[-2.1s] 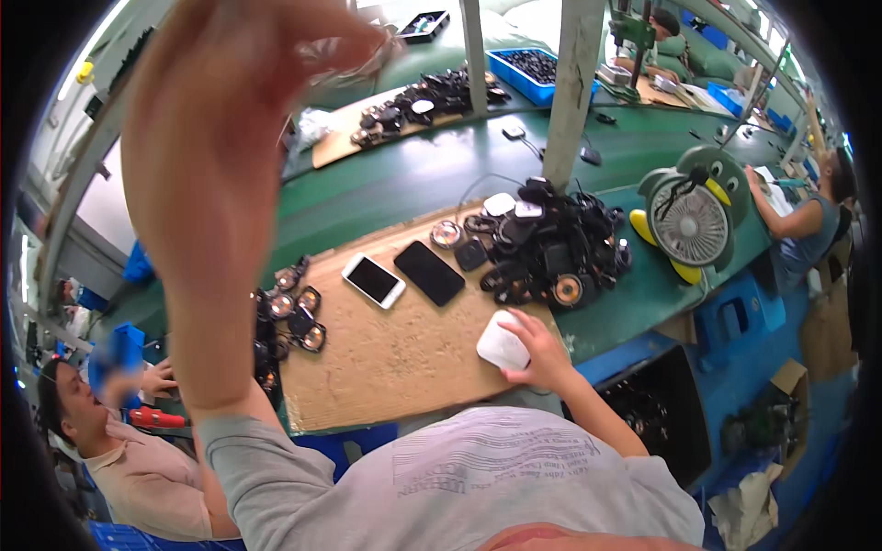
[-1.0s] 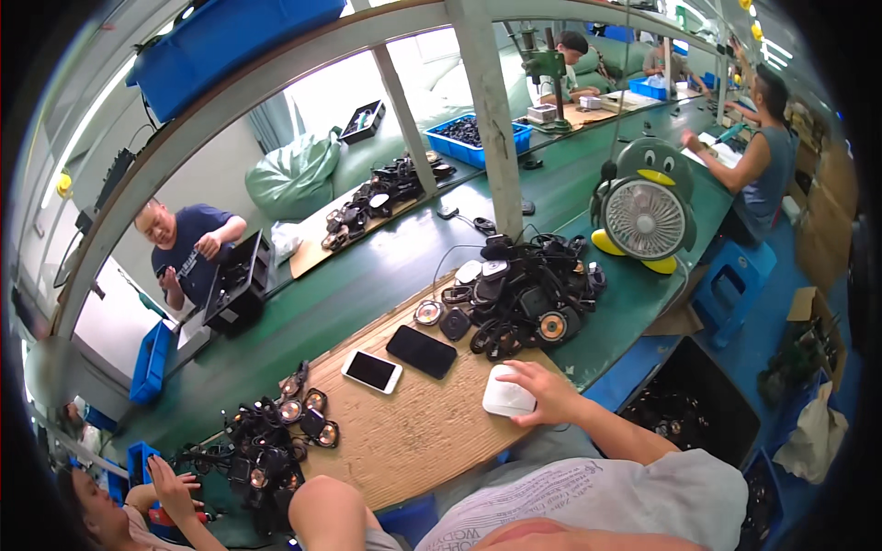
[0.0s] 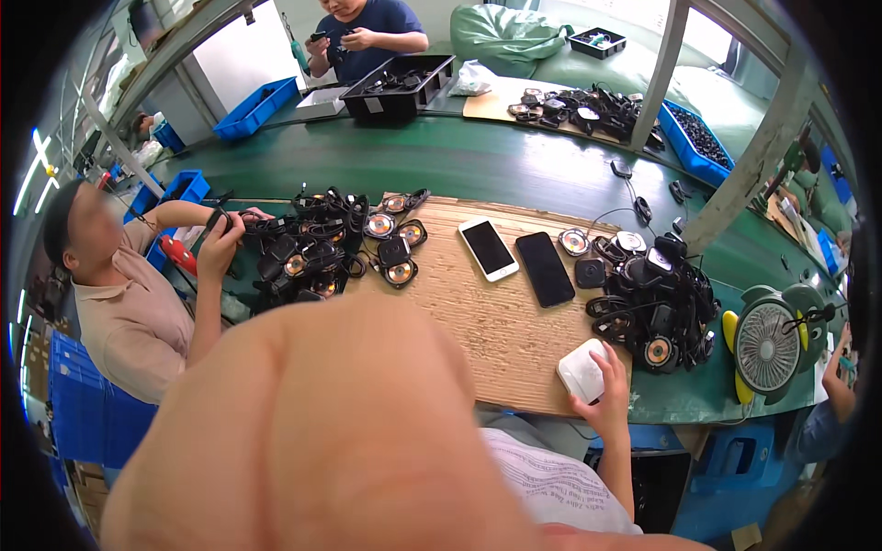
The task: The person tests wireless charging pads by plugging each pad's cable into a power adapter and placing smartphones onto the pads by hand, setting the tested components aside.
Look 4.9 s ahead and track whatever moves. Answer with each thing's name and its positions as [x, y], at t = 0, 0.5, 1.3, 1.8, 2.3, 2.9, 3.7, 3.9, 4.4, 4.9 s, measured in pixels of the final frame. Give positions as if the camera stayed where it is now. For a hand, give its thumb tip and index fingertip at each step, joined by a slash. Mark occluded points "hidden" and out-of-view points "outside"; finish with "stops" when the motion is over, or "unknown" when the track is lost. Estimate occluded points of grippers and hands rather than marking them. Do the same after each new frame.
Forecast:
white power adapter: [583, 371] [586, 371] [585, 371] [585, 376] [584, 368] [535, 356] stops
bunch of black charging pads: hidden [620, 190] [620, 190] [620, 190] [620, 190] [620, 190] [600, 177] [609, 182] [629, 182] [629, 179]
left hand: [353, 395]/[355, 338] [360, 328]/[340, 274] [292, 444]/[235, 448] unknown
right hand: [578, 400]/[594, 358] [576, 396]/[594, 353] [576, 398]/[592, 356] [576, 400]/[593, 359] [572, 399]/[588, 354] [536, 368]/[534, 333] [572, 186]/[576, 183] [614, 190]/[619, 191] [645, 175]/[649, 171] [642, 191]/[648, 190]

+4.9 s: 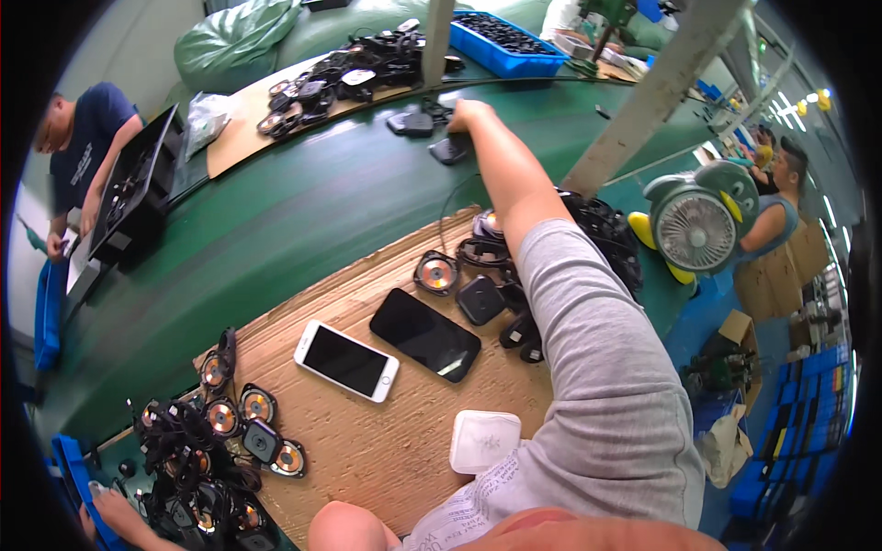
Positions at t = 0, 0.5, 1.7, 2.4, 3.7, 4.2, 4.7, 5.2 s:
bunch of black charging pads: [433, 127] [425, 157] [590, 244] hidden hidden hidden hidden hidden
black charging pad with cable: hidden hidden [621, 261] [544, 299] [349, 398] [350, 412] [351, 419] [341, 417]
left hand: [104, 490]/[100, 488] [111, 491]/[102, 487] outside [403, 424]/[402, 395] [354, 398]/[329, 403] [357, 412]/[335, 411] [347, 405]/[348, 393] [375, 411]/[368, 402]
right hand: [455, 132]/[460, 125] [448, 140]/[427, 134] [630, 280]/[628, 263] [528, 339]/[518, 285] [386, 385]/[370, 364] [382, 397]/[385, 385] [393, 414]/[392, 414] [470, 448]/[449, 431]

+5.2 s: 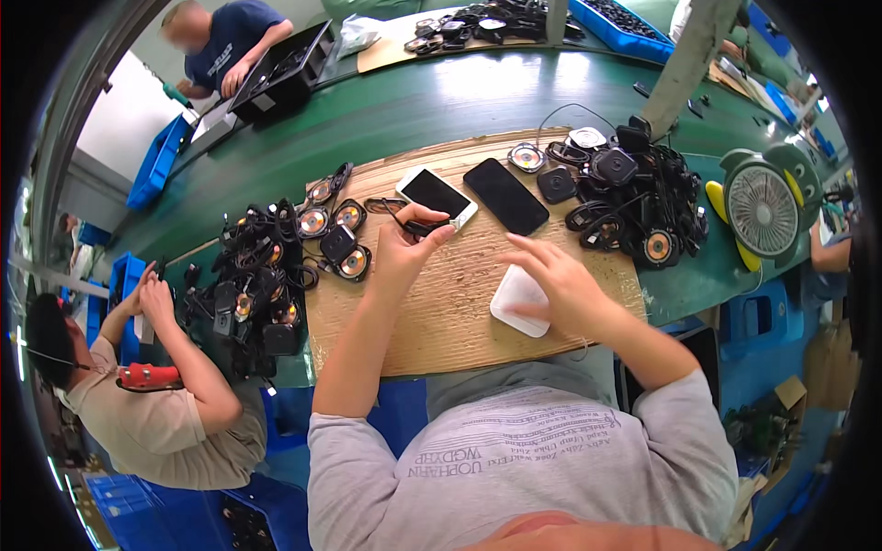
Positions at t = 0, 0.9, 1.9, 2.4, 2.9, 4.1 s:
white power adapter: [521, 300] [513, 276] [522, 298] stops
black smartphone: [506, 196] [506, 196] [506, 196] [502, 196] [502, 184] [468, 206]
black charging pad with cable: [418, 225] [472, 258] [462, 278] [467, 290] [443, 253] [470, 282]
left hand: [447, 228]/[445, 220] [478, 263]/[475, 242] [456, 218]/[480, 223] [466, 264]/[430, 259] [434, 194]/[429, 183] [445, 200]/[465, 181]
right hand: [514, 305]/[501, 267] [518, 310]/[511, 276] [529, 332]/[512, 301] [516, 249]/[502, 209] [511, 208]/[502, 178] [486, 245]/[477, 190]

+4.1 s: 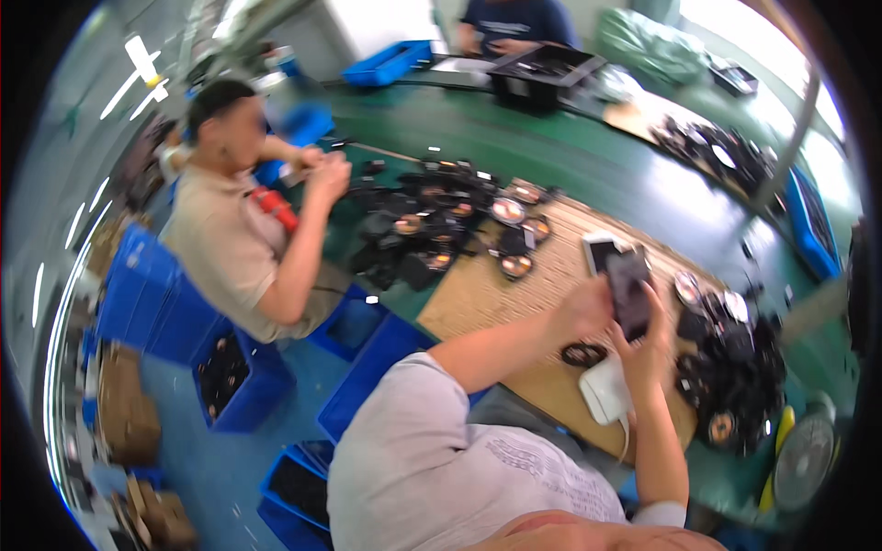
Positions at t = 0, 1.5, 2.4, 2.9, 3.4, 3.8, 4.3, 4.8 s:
white power adapter: [606, 390] [606, 390] [606, 390] [606, 390] [606, 390] [607, 398] [611, 403] [617, 406]
black smartphone: [630, 292] [626, 292] [628, 294] [648, 284] [663, 322] stops
black charging pad with cable: [587, 347] [586, 348] [590, 348] [600, 287] [529, 311] [527, 312] [398, 142] hidden
left hand: [618, 275]/[641, 273] [601, 274]/[632, 272] [599, 245]/[645, 267] [601, 237]/[621, 246] [577, 339]/[583, 331] [575, 341]/[587, 335] [417, 155]/[409, 136] [583, 316]/[601, 318]
right hand: [619, 330]/[645, 286] [603, 336]/[650, 285] [603, 334]/[653, 285] [629, 324]/[671, 277] [620, 370]/[639, 322] [587, 425]/[609, 380] [590, 425]/[614, 384] [665, 318]/[670, 284]

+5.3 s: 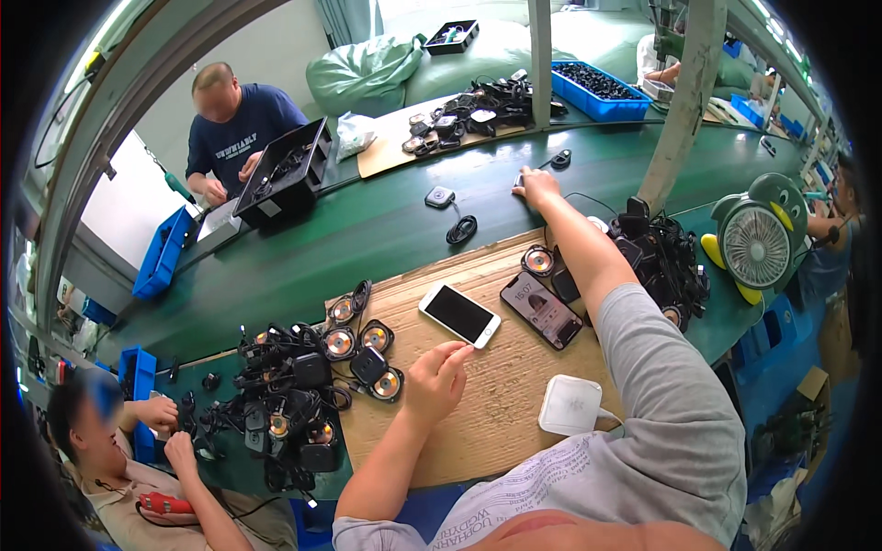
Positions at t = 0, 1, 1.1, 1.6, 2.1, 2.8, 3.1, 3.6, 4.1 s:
black charging pad with cable: [531, 176] [642, 226] hidden hidden hidden hidden hidden hidden hidden
black charging pad with cable: [445, 205] [445, 205] [445, 205] [382, 233] [500, 400] [531, 396] [539, 391] [521, 387] [531, 391]
left hand: [457, 362]/[470, 346] [457, 364]/[468, 350] [455, 362]/[466, 347] [455, 360]/[465, 342] [506, 381]/[511, 368] [526, 379]/[521, 367] [539, 388]/[536, 374] [522, 387]/[518, 378] [534, 412]/[534, 399]
right hand: [518, 187]/[529, 172] [620, 229]/[614, 202] [502, 239]/[486, 218] [401, 230]/[392, 223] [544, 367]/[539, 355] [549, 375]/[549, 364] [548, 393]/[547, 387] [571, 419]/[568, 382] [577, 421]/[570, 388]

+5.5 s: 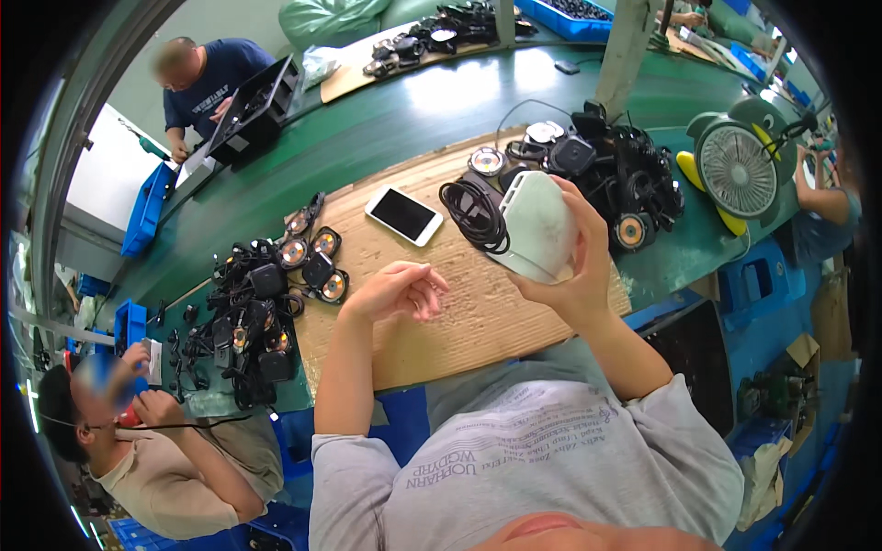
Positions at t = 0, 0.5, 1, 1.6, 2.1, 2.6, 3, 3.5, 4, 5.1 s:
white power adapter: [535, 226] [482, 281] [477, 294] [477, 294] [477, 294] [477, 294] [477, 294] [477, 294] [477, 294] [524, 297]
white smartphone: [404, 215] [404, 215] [404, 215] [381, 208] [380, 237] [380, 238] [380, 237] [380, 238] [406, 205] [419, 210]
black charging pad with cable: [474, 212] [401, 222] [379, 237] [378, 241] [419, 288] [425, 290] [425, 290] [426, 292] [383, 244] [383, 244]
left hand: [426, 255]/[456, 282] [351, 216]/[400, 206] [340, 223]/[368, 214] [338, 228]/[367, 210] [377, 232]/[381, 218] [378, 233]/[373, 220] [381, 232]/[378, 220] [381, 232]/[376, 222] [357, 229]/[354, 219] [212, 267]/[191, 274]
right hand: [519, 281]/[568, 200] [495, 314]/[484, 258] [424, 237]/[410, 203] [406, 236]/[401, 199] [401, 262]/[381, 212] [402, 269]/[388, 208] [407, 269]/[389, 208] [412, 270]/[390, 209] [424, 235]/[418, 180] [514, 328]/[503, 283]

